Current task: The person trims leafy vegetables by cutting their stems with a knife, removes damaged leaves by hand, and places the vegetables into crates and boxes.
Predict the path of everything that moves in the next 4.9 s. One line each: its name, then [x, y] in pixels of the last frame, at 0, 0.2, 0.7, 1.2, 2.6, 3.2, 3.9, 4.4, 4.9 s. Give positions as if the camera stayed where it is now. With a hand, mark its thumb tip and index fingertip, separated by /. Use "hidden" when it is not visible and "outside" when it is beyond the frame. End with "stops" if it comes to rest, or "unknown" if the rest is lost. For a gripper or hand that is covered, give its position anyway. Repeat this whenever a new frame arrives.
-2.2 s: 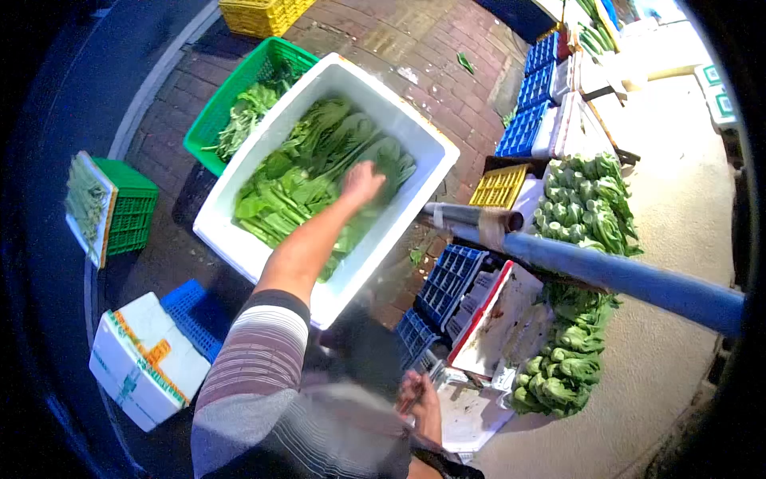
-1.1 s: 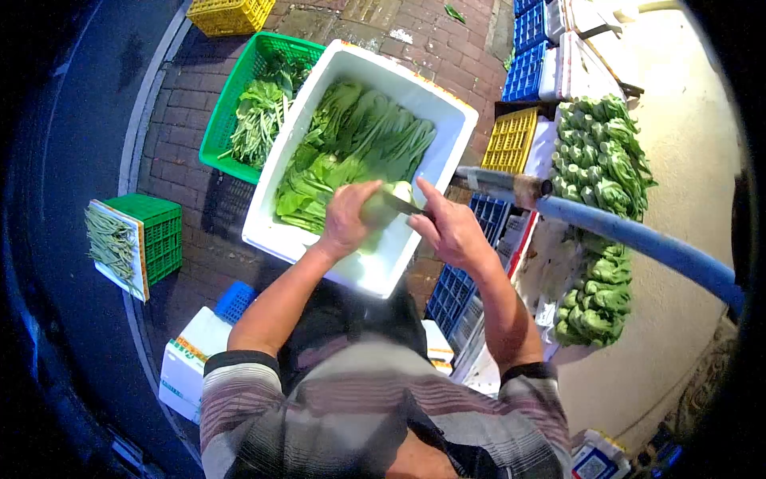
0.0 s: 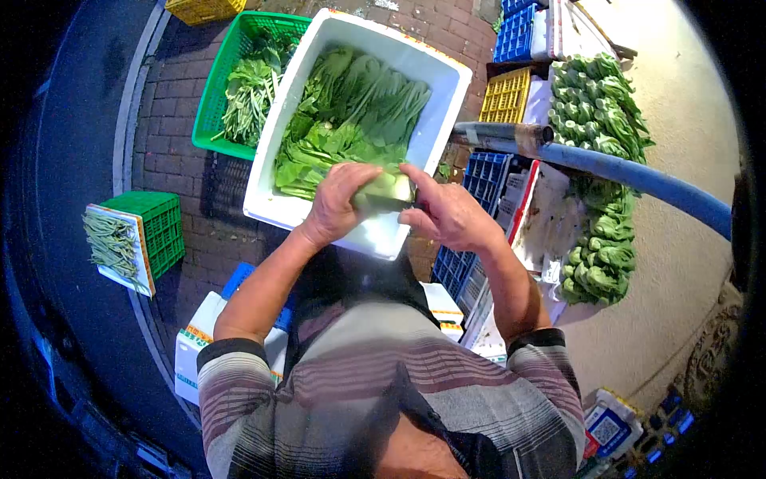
knife with red and black handle: [400, 205] [413, 207] [418, 201] [423, 224] hidden [379, 278] [356, 200] [278, 227] [322, 204]
bok choy head: [381, 187] [381, 192] [386, 201] [379, 193] [376, 193] [366, 214] [239, 227] [223, 219] [248, 209]
loose bok choy leaves: hidden hidden hidden hidden hidden [395, 180] [341, 104] [175, 96] [175, 96]
left hand: [379, 205]/[379, 170] [381, 209]/[382, 174] [383, 213]/[388, 182] [375, 225]/[390, 194] [365, 213]/[373, 202] [362, 250]/[360, 232] [248, 215]/[259, 201] [233, 207]/[248, 195] [254, 199]/[267, 192]
right hand: [406, 214]/[409, 165] [410, 217]/[409, 173] [424, 210]/[415, 179] [405, 215]/[405, 198] [389, 234]/[397, 213] [371, 239]/[369, 228] [346, 160]/[351, 151] [278, 241]/[277, 204] [326, 214]/[323, 195]

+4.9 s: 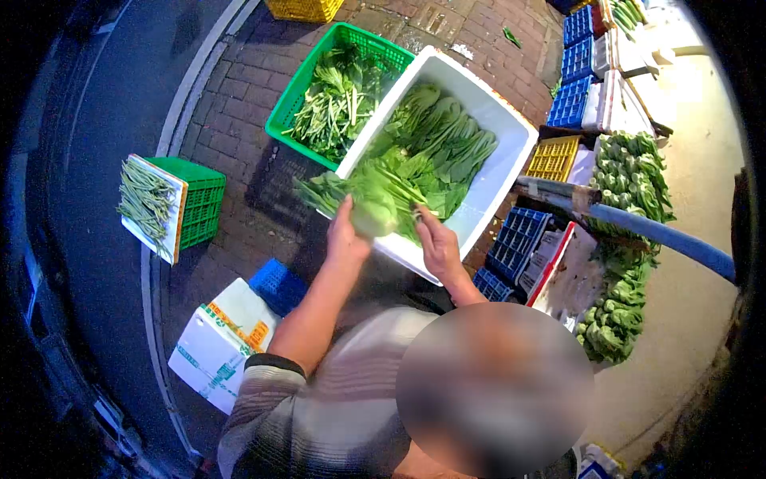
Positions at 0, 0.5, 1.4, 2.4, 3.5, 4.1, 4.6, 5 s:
knife with red and black handle: [418, 216] [546, 262] [619, 292] [549, 300] [453, 113] [465, 155] [489, 204] [487, 234]
bok choy head: [359, 201] [540, 273] [649, 289] [633, 297] hidden hidden hidden hidden
bok choy head: hidden hidden hidden hidden [427, 108] [440, 148] [453, 195] [463, 213]
left hand: [350, 196]/[360, 194] [495, 271]/[492, 271] [468, 243]/[457, 242] [463, 216]/[457, 215] [385, 234]/[386, 228] [418, 198]/[419, 200] [438, 175]/[453, 177] [451, 194]/[468, 197]
right hand: [421, 225]/[420, 208] [494, 293]/[493, 278] [639, 287]/[632, 291] [558, 282]/[550, 284] [436, 101]/[454, 98] [451, 142]/[468, 137] [484, 211]/[493, 194] [480, 238]/[499, 209]

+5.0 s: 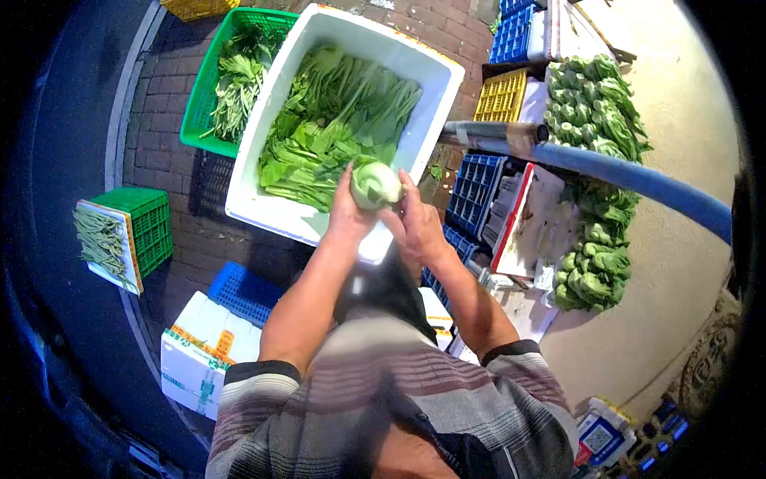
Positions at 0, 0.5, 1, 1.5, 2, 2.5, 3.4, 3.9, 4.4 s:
knife with red and black handle: [396, 206] [404, 209] hidden hidden hidden [427, 241] [605, 250] [590, 237] [596, 243]
bok choy head: [373, 183] [381, 189] [384, 190] [382, 189] [371, 189] [373, 193] [636, 235] [614, 223] [615, 226]
left hand: [348, 165]/[372, 163] [360, 169]/[386, 170] [364, 169]/[388, 172] [360, 168]/[380, 170] [347, 169]/[373, 169] [374, 198]/[382, 191] [501, 223]/[487, 214] [409, 217]/[401, 222] [435, 196]/[438, 204]
right hand: [387, 213]/[407, 172] [395, 223]/[411, 183] [401, 217]/[413, 181] [395, 221]/[412, 183] [414, 212]/[414, 190] [436, 235]/[422, 245] [630, 243]/[624, 240] [619, 225]/[607, 233] [621, 236]/[613, 232]

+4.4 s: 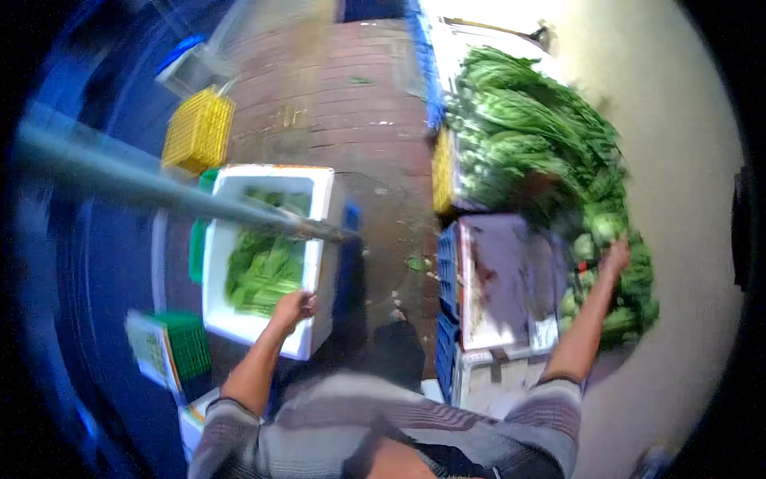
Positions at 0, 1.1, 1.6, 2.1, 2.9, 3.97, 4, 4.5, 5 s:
knife with red and black handle: [592, 263] [267, 216] [267, 230] [245, 246] [285, 369] hidden hidden [200, 303] [134, 267]
bok choy head: hidden [254, 213] [257, 220] [236, 241] [226, 293] [222, 295] [223, 296] [223, 304] [147, 276]
left hand: [306, 292]/[312, 299] [218, 358]/[221, 358] [204, 328]/[207, 328] [223, 290]/[237, 290] [208, 295]/[222, 285] [206, 291]/[216, 283] [206, 291]/[217, 283] [205, 298]/[219, 289] [134, 276]/[138, 266]
right hand: [620, 235]/[611, 237] [254, 203]/[262, 210] [258, 203]/[263, 206] [238, 237]/[248, 225] [279, 332]/[279, 341] [210, 318]/[209, 279] [210, 317]/[210, 279] [204, 311]/[194, 288] [138, 269]/[130, 260]

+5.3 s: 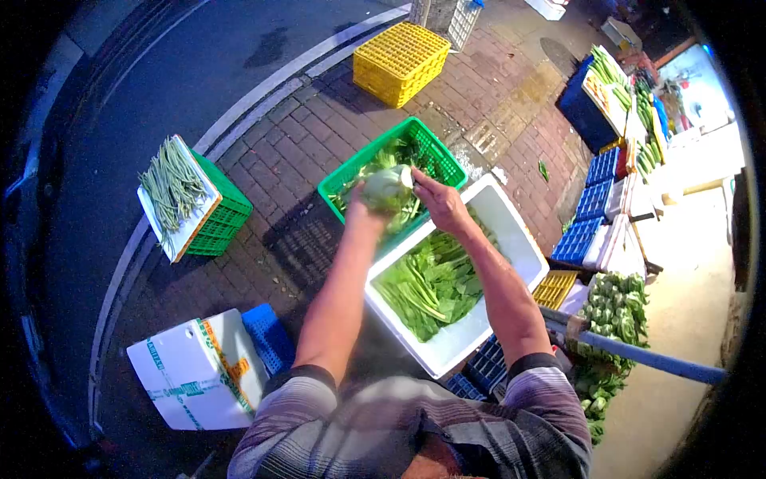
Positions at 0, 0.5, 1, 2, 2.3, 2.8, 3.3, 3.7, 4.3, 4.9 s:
knife with red and black handle: [416, 186] [420, 229] [443, 228] hidden hidden [573, 439] [575, 432] [574, 433] [513, 424] [466, 410]
bok choy head: [387, 190] [358, 184] [338, 214] [489, 327] [544, 402] [609, 436] [602, 424] [602, 421] [604, 425] hidden
loose bok choy leaves: hidden [387, 160] [459, 165] hidden hidden hidden hidden hidden hidden hidden
left hand: [361, 179]/[379, 175] [350, 189]/[342, 178] [330, 224]/[329, 217] [464, 326]/[460, 313] [520, 392]/[517, 378] [515, 376]/[509, 371] [439, 360]/[426, 358] [447, 352]/[436, 347] [456, 345]/[448, 344] [416, 321]/[408, 315]
right hand: [418, 189]/[415, 172] [393, 188]/[396, 201] [451, 203]/[443, 207] [468, 356]/[477, 340] [500, 406]/[502, 397] [591, 435]/[588, 431] [601, 417]/[588, 427] [599, 418]/[589, 428] [533, 408]/[522, 409] [468, 396]/[464, 397]

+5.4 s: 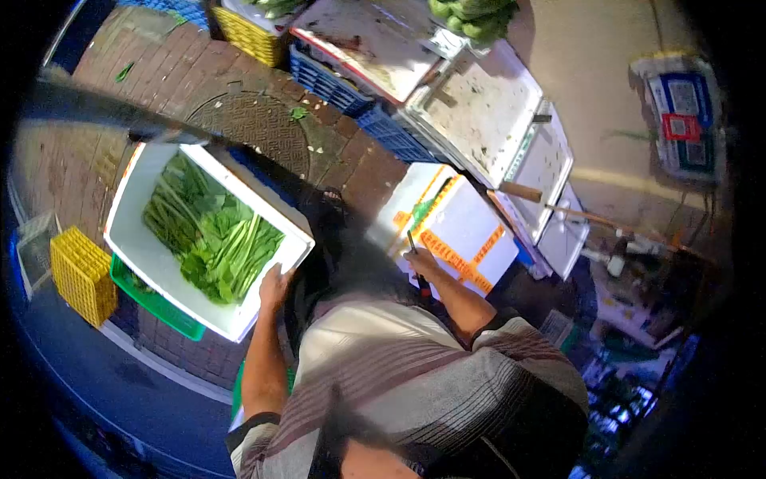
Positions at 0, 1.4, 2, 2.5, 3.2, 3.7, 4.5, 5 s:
knife with red and black handle: [418, 266] [423, 301] [447, 299] [415, 324] [430, 289] [428, 295] [462, 242] [469, 235]
left hand: [294, 271]/[279, 265] [290, 265]/[280, 258] [316, 240]/[306, 240] [314, 243]/[301, 238] [316, 245]/[302, 239] [315, 248]/[300, 242] [299, 223]/[289, 221] [298, 229]/[285, 219]
right hand: [405, 253]/[408, 261] [419, 293]/[416, 293] [455, 280]/[447, 282] [421, 301]/[416, 303] [426, 273]/[423, 277] [424, 282]/[422, 286] [456, 225]/[454, 231] [462, 217]/[460, 221]

